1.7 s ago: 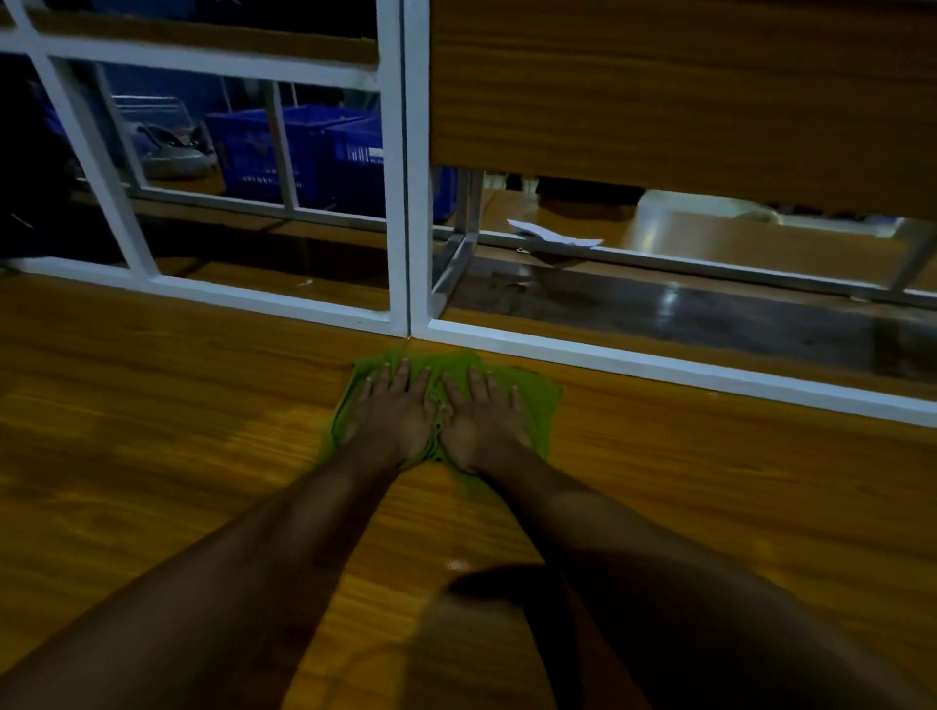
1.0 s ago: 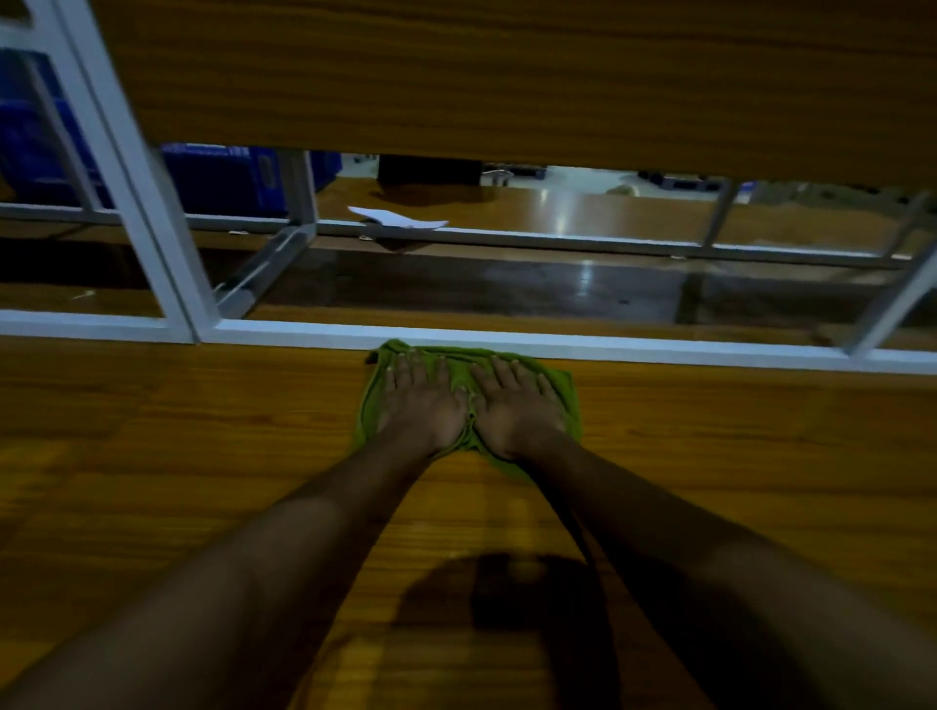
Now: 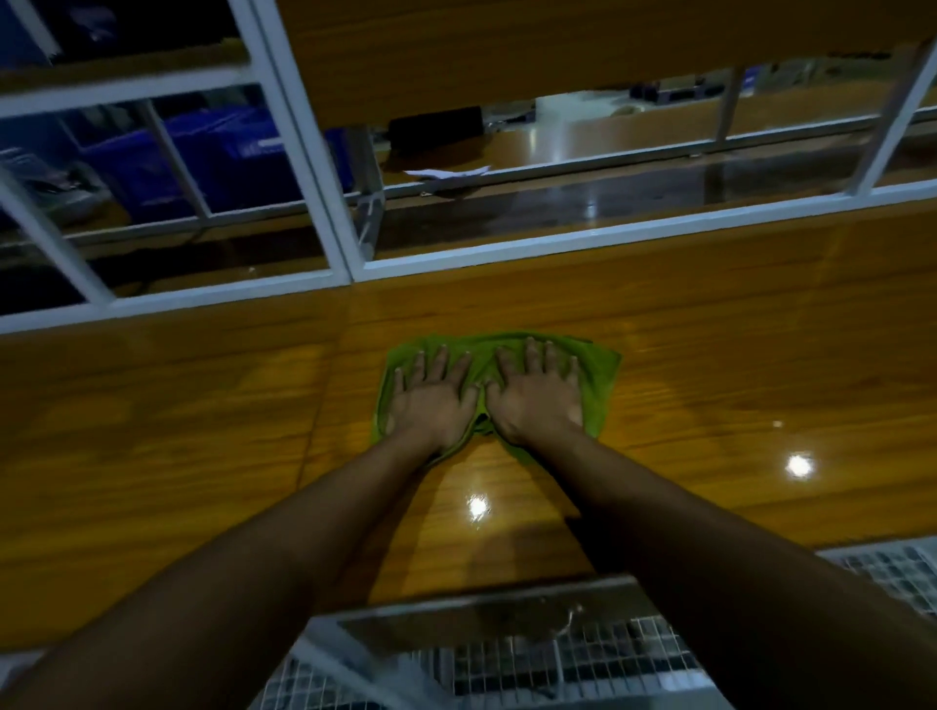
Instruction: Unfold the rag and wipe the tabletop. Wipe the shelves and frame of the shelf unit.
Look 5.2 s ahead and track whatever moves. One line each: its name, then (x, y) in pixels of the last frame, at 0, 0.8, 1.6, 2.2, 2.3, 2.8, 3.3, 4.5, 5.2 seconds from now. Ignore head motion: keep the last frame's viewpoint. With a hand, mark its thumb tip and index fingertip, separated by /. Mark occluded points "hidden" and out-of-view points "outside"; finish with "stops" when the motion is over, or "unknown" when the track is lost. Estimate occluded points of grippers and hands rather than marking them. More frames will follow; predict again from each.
green rag: (492, 388) (542, 453) (449, 315) (369, 281) (362, 273) (352, 219) (335, 178) (264, 14) outside
left hand: (477, 380)/(465, 348) (533, 445)/(497, 401) (422, 288)/(419, 294) (349, 272)/(352, 267) (345, 268)/(348, 262) (334, 210)/(323, 206) (321, 168)/(318, 160) (254, 30)/(249, 12) outside
right hand: (489, 375)/(505, 344) (546, 451)/(544, 405) (437, 306)/(444, 285) (376, 261)/(378, 251) (371, 255)/(369, 249) (351, 192)/(348, 186) (341, 159)/(334, 149) (263, 7)/outside outside

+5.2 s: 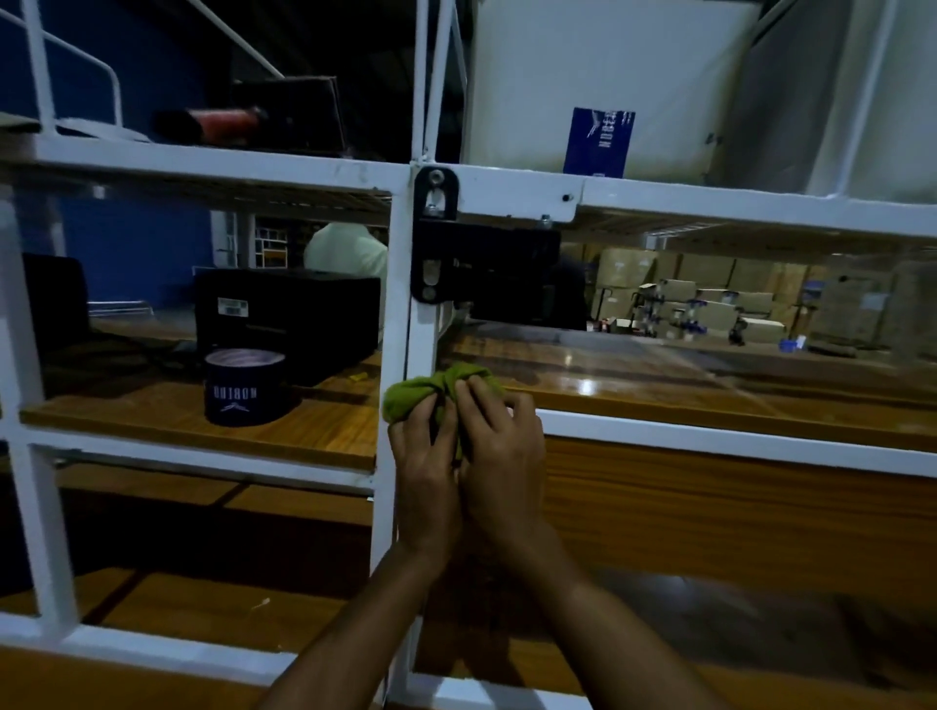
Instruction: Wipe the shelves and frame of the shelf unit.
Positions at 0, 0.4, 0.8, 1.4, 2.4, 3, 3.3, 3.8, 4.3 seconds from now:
green rag: (447, 398) (548, 405) (523, 384) (617, 395) (519, 397) (643, 414) (719, 421) (772, 425) (612, 408)
left hand: (469, 432)/(450, 394) (567, 440)/(556, 401) (521, 433)/(520, 382) (618, 419)/(613, 388) (518, 432)/(515, 406) (634, 450)/(639, 425) (714, 459)/(713, 432) (759, 464)/(762, 439) (607, 443)/(599, 424)
right hand: (464, 421)/(466, 382) (572, 437)/(578, 396) (531, 429)/(538, 382) (638, 414)/(626, 390) (547, 444)/(545, 400) (677, 456)/(675, 427) (753, 467)/(750, 435) (796, 473)/(798, 441) (647, 441)/(642, 419)

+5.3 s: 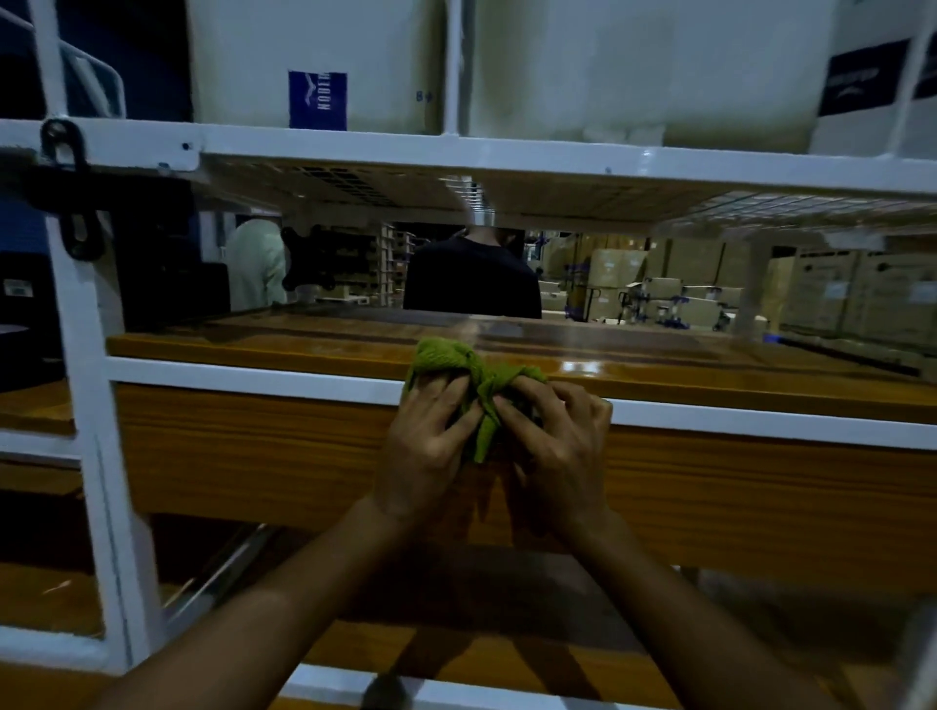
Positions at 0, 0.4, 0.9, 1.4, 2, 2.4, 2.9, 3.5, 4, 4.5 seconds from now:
green rag: (474, 379) (603, 387) (473, 377) (319, 364) (567, 371) (756, 384) (674, 375) (489, 357) (549, 370) (839, 386)
left hand: (472, 415)/(477, 393) (597, 422)/(600, 402) (466, 412)/(470, 397) (307, 375)/(314, 348) (561, 399)/(556, 374) (742, 424)/(734, 394) (667, 407)/(660, 388) (484, 393)/(488, 363) (544, 436)/(545, 370) (838, 450)/(811, 390)
right hand: (505, 416)/(501, 388) (627, 432)/(639, 397) (497, 420)/(499, 393) (329, 369)/(333, 348) (587, 377)/(586, 367) (789, 390)/(774, 387) (700, 383)/(687, 378) (505, 374)/(503, 359) (563, 426)/(576, 371) (873, 438)/(870, 385)

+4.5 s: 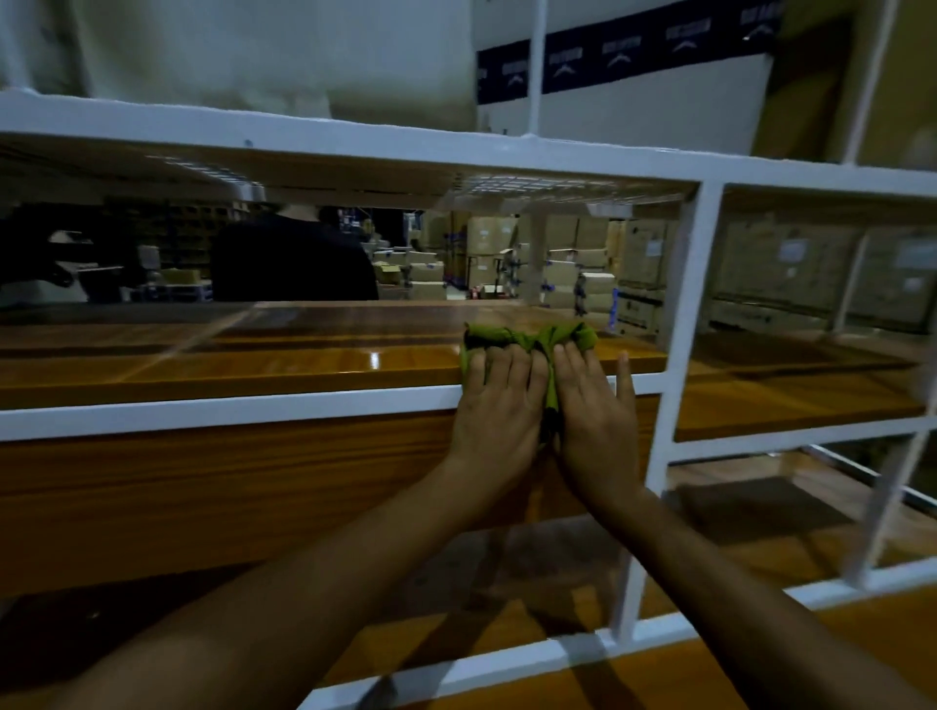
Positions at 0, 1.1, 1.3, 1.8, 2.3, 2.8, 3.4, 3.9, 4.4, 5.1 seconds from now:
green rag: (536, 351) (580, 364) (526, 375) (493, 376) (576, 365) (627, 340) (483, 348) (579, 408) (644, 376) (663, 354)
left hand: (534, 410)/(521, 357) (584, 372)/(587, 343) (525, 371)/(527, 357) (493, 389)/(500, 332) (571, 419)/(579, 357) (623, 369)/(623, 347) (471, 392)/(476, 346) (555, 464)/(565, 430) (626, 421)/(634, 386) (670, 364)/(666, 354)
right hand: (558, 395)/(559, 347) (603, 366)/(597, 351) (544, 337)/(540, 344) (510, 383)/(520, 346) (578, 426)/(601, 383) (620, 385)/(644, 346) (476, 407)/(493, 352) (556, 460)/(580, 420) (637, 405)/(647, 378) (679, 382)/(687, 357)

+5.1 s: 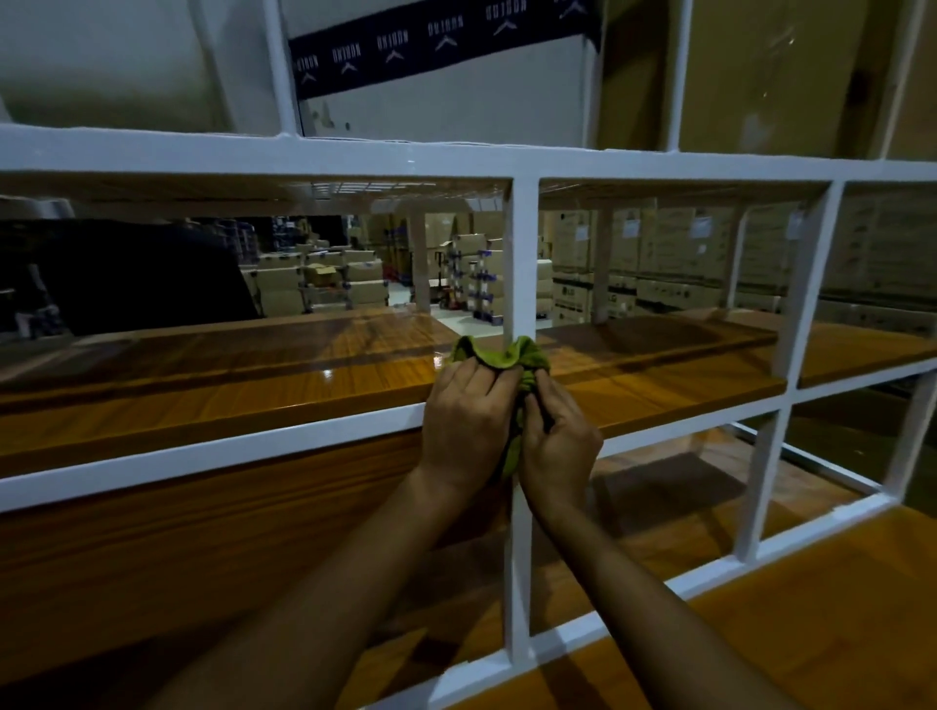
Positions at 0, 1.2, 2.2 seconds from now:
green rag: (509, 366) (523, 198) (518, 338)
left hand: (512, 379)/(511, 366) (517, 209)/(515, 187) (517, 367)/(518, 336)
right hand: (530, 395)/(537, 366) (543, 204)/(542, 182) (538, 365)/(535, 342)

